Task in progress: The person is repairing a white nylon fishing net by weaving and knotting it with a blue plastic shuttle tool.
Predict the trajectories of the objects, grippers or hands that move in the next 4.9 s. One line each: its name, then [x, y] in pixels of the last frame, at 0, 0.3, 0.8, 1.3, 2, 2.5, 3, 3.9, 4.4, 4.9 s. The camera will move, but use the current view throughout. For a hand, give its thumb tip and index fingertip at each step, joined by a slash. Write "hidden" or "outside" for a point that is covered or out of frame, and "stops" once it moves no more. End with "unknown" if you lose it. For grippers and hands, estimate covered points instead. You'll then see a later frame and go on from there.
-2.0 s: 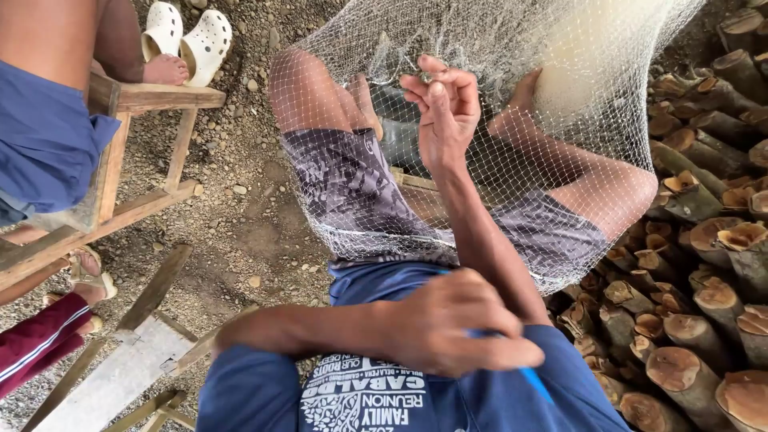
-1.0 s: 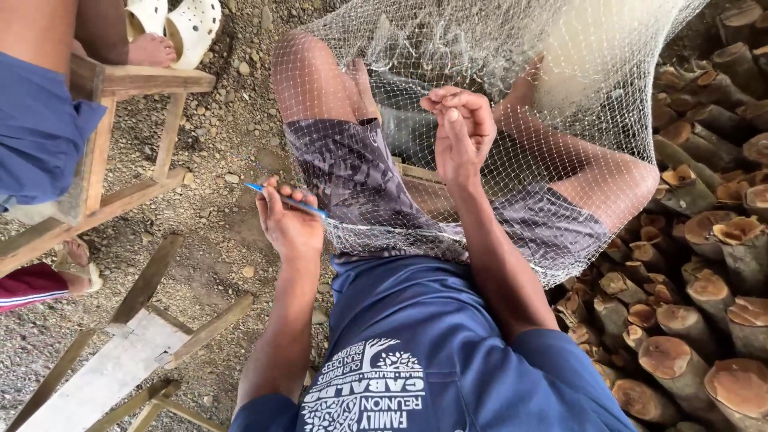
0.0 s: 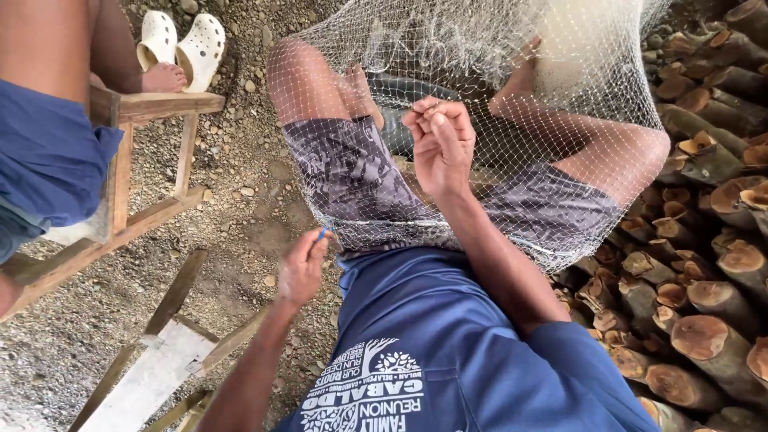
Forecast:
blue plastic netting shuttle: [307, 254] [347, 137] [411, 94] [456, 85] [379, 63] [412, 156] [298, 89] [396, 259] [383, 260] [381, 115]
white nylon fishing net: [485, 113] [492, 116] [506, 114] [514, 110] [497, 111] [499, 108] [505, 108] [500, 114] [503, 114] [504, 119]
left hand: [318, 236]/[327, 230] [355, 140]/[352, 136] [432, 95]/[438, 83] [478, 87]/[479, 86] [407, 82]/[410, 59] [428, 178]/[446, 168] [322, 89]/[349, 77] [422, 258]/[433, 245] [415, 260]/[428, 238] [422, 122]/[429, 100]
right hand: [438, 116]/[435, 114] [444, 117]/[439, 117] [446, 113]/[447, 111] [447, 108]/[448, 112] [449, 84]/[451, 86] [452, 98]/[447, 98] [454, 102]/[456, 98] [440, 142]/[430, 139] [435, 126]/[442, 120] [437, 115]/[427, 119]

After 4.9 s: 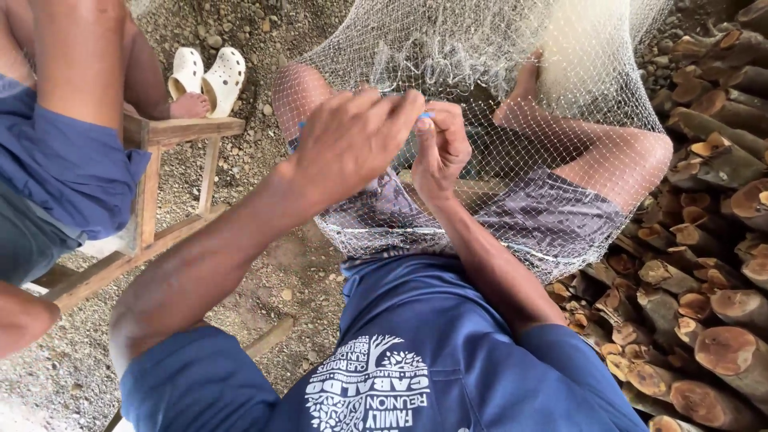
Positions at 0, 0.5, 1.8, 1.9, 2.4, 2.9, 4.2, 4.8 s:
blue plastic netting shuttle: [365, 120] [409, 98] [522, 277] [523, 281] [539, 270] [494, 231] [381, 133] [396, 70]
white nylon fishing net: [487, 120] [498, 118] [468, 105] [468, 103] [466, 96] [473, 99] [476, 103] [483, 101]
left hand: [402, 124]/[410, 104] [457, 128]/[458, 87] [548, 289]/[566, 281] [551, 301]/[571, 286] [566, 289]/[590, 272] [519, 244]/[550, 226] [395, 125]/[405, 118] [422, 82]/[433, 63]
right hand: [422, 119]/[414, 124] [423, 136]/[427, 156] [430, 91]/[426, 90] [432, 82]/[428, 77] [449, 82]/[451, 86] [455, 87]/[465, 92] [457, 83]/[451, 84] [463, 84]/[454, 84]

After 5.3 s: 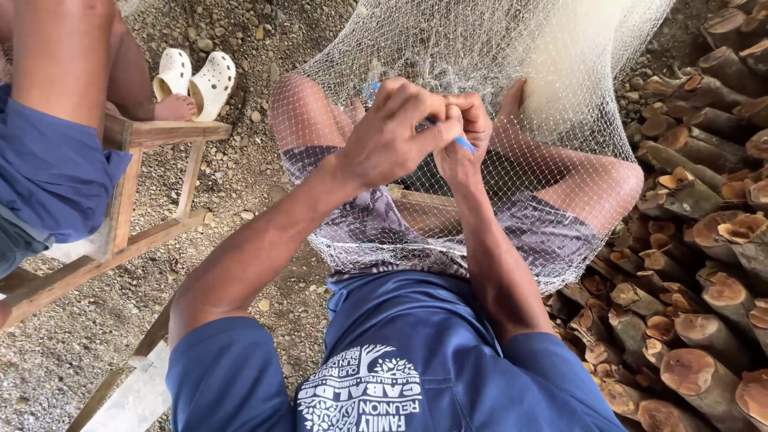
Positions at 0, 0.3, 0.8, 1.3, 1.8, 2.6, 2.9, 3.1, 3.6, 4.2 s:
blue plastic netting shuttle: [422, 118] [444, 186] [421, 207] [460, 250] [463, 263] [408, 250] [412, 254] [413, 261] [410, 274] [469, 285]
white nylon fishing net: [476, 124] [473, 124] [466, 120] [462, 118] [463, 119] [465, 131] [470, 135] [470, 136] [475, 137] [477, 138]
left hand: [457, 134]/[448, 127] [463, 198]/[473, 203] [443, 207]/[450, 190] [483, 258]/[497, 244] [485, 270]/[497, 261] [421, 231]/[430, 233] [430, 232]/[437, 242] [430, 238]/[436, 248] [432, 253]/[437, 260] [497, 284]/[503, 282]
right hand: [450, 110]/[446, 106] [443, 103]/[455, 87] [433, 84]/[453, 68] [439, 93]/[459, 75] [446, 112]/[465, 96] [460, 130]/[459, 124] [461, 134]/[464, 129] [461, 132]/[464, 127] [464, 132]/[466, 126] [455, 133]/[468, 118]

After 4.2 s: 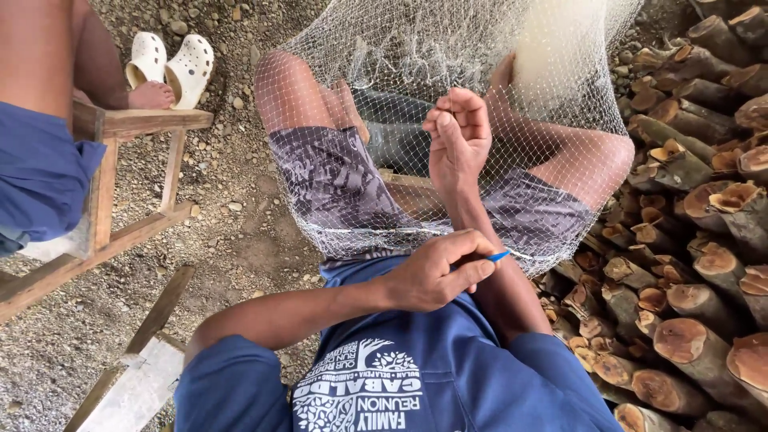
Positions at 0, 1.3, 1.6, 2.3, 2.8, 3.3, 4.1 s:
blue plastic netting shuttle: [462, 266] [555, 279] [406, 51] [389, 87] [434, 79] [472, 177] [377, 212]
left hand: [491, 264]/[496, 262] [586, 290]/[602, 289] [439, 61]/[451, 57] [416, 93]/[419, 80] [457, 113]/[470, 84] [479, 212]/[493, 208] [422, 200]/[448, 189]
right hand: [444, 111]/[456, 94] [449, 110]/[441, 109] [441, 114]/[439, 116] [442, 109]/[439, 112] [455, 102]/[446, 100] [430, 98]/[426, 94] [434, 108]/[425, 115]

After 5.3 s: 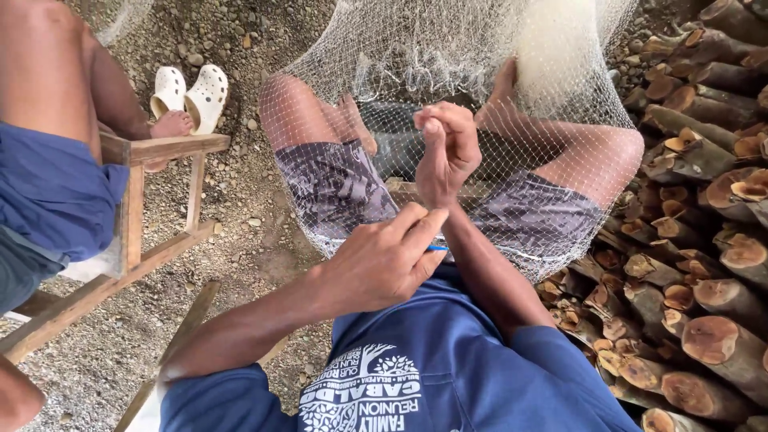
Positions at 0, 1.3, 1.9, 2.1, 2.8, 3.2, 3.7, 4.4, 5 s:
blue plastic netting shuttle: [398, 248] [431, 110] [378, 139] [368, 117] [435, 222] [365, 173] [412, 222] [416, 234] [427, 241]
white nylon fishing net: [470, 120] [485, 122] [475, 122] [476, 120] [473, 121] [461, 114] [457, 118] [450, 120] [459, 126]
left hand: [441, 256]/[447, 210] [462, 123]/[463, 119] [395, 131]/[400, 120] [394, 112]/[402, 105] [450, 233]/[462, 232] [384, 166]/[387, 141] [442, 204]/[452, 168] [440, 227]/[456, 190] [447, 236]/[463, 210]
right hand: [431, 120]/[429, 112] [423, 118]/[418, 116] [414, 116]/[413, 111] [409, 115]/[408, 112] [417, 112]/[413, 111] [414, 99]/[412, 98] [425, 136]/[427, 127] [450, 129]/[435, 139] [450, 155]/[445, 147]

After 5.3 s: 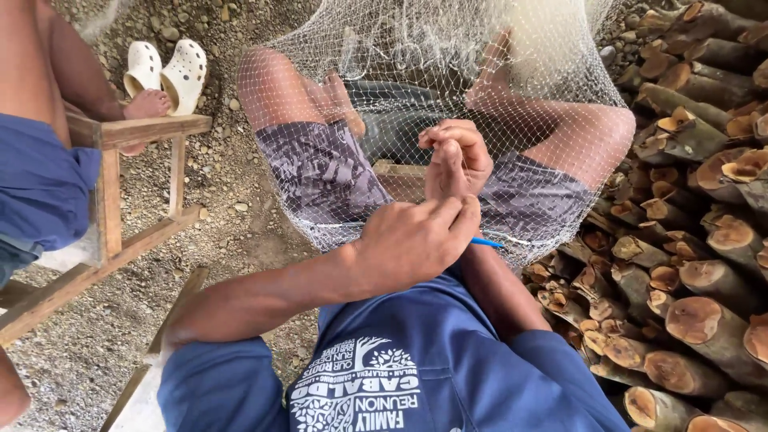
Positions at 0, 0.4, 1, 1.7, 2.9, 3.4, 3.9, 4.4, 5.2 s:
blue plastic netting shuttle: [442, 232] [393, 110] [384, 105] [427, 97] [466, 186] [353, 10] outside [482, 334] [397, 76]
white nylon fishing net: [457, 110] [472, 110] [472, 107] [475, 100] [464, 102] [466, 99] [466, 97] [461, 99] [478, 108]
left hand: [455, 219]/[468, 203] [414, 108]/[430, 87] [403, 110]/[421, 101] [461, 112]/[475, 94] [497, 187]/[448, 192] [386, 48]/[375, 58] outside [487, 342]/[499, 336] [426, 90]/[427, 73]
right hand: [450, 144]/[441, 136] [447, 129]/[443, 130] [445, 122]/[436, 123] [428, 103]/[425, 124] [438, 110]/[438, 100] [446, 105]/[442, 110] [447, 113]/[442, 122] [447, 122]/[445, 123] [446, 119]/[430, 123]

